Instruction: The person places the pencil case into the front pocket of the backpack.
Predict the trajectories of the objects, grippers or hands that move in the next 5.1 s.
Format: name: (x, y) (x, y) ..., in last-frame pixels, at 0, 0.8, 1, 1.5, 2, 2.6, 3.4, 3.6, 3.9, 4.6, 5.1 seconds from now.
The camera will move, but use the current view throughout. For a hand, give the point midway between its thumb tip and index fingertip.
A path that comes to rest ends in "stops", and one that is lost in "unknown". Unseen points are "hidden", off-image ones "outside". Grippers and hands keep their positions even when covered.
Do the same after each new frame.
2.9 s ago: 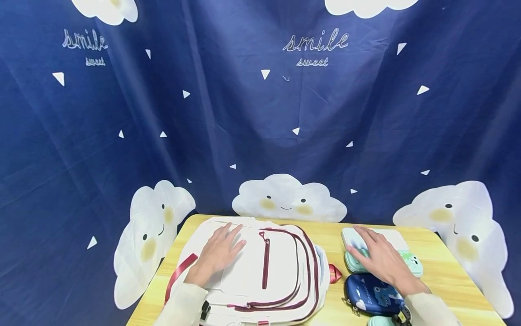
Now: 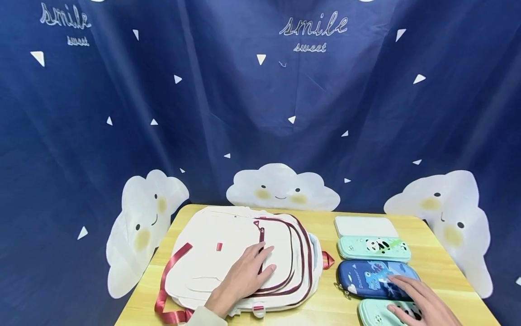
left hand: (273, 257) (287, 260) (290, 262) (296, 268) (296, 271) (294, 269) (292, 268) (291, 266) (289, 265) (285, 269) (281, 263)
right hand: (385, 294) (399, 303) (402, 303) (407, 314) (404, 318) (403, 315) stops

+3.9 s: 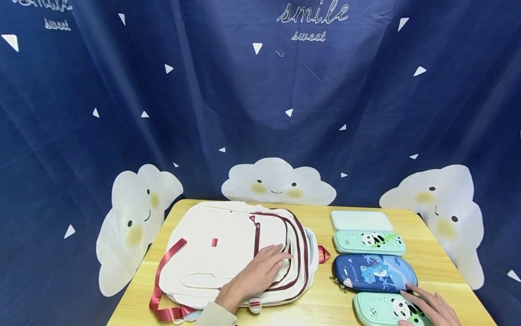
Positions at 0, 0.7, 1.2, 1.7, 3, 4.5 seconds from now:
left hand: (286, 261) (282, 265) (278, 259) (268, 248) (240, 237) (229, 236)
right hand: (396, 304) (396, 305) (396, 305) (396, 305) (396, 306) (416, 317)

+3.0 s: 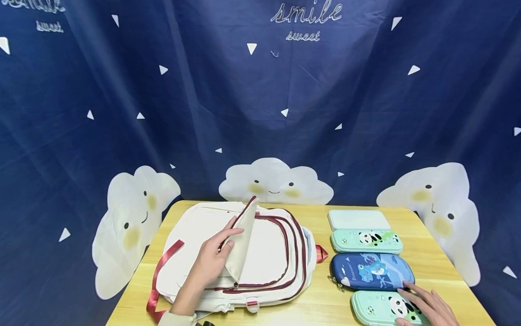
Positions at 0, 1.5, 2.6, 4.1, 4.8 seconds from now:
mint green panda pencil case: (391, 308) (395, 309) (389, 298) (343, 266) (319, 261)
left hand: (237, 237) (226, 236) stops
right hand: (393, 304) (413, 315) (404, 302) (357, 270) (331, 265)

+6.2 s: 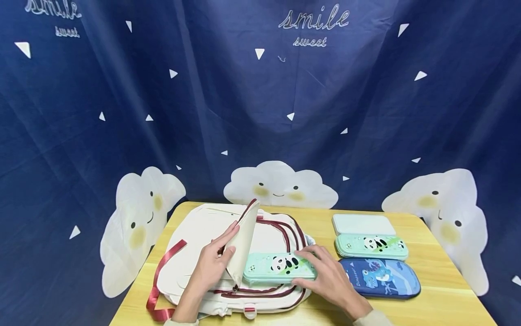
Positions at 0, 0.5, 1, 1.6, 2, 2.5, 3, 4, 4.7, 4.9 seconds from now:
mint green panda pencil case: (282, 267) (274, 268) (268, 270) (271, 269) (271, 269) (268, 268) (260, 269) (255, 269) stops
right hand: (292, 269) (283, 270) (277, 271) (288, 272) (293, 272) (291, 270) (280, 272) (261, 270) (254, 270) (253, 270)

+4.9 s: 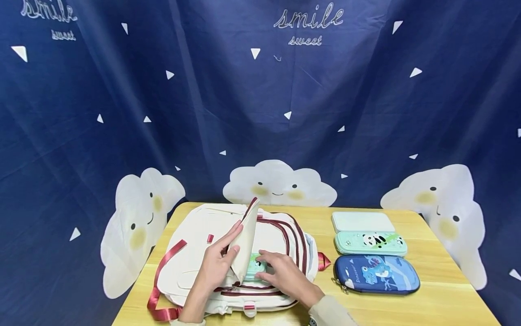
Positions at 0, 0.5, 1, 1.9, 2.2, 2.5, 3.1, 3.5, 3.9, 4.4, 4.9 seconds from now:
right hand: (253, 269) (249, 272) (254, 269) (285, 269) (300, 270) (313, 271) (340, 277) (359, 278) (369, 277) (381, 283) (390, 281)

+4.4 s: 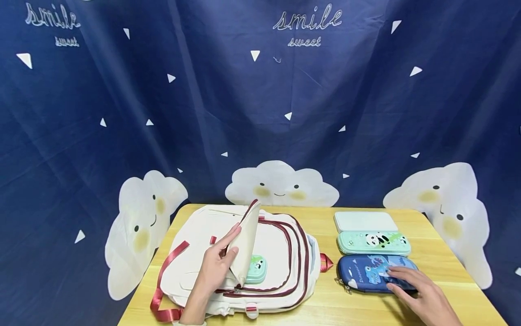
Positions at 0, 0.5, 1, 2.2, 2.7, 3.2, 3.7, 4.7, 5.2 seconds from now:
right hand: (385, 282) (393, 281) (397, 279) (397, 279) (395, 277) (393, 277) (391, 277) (394, 287) (397, 286)

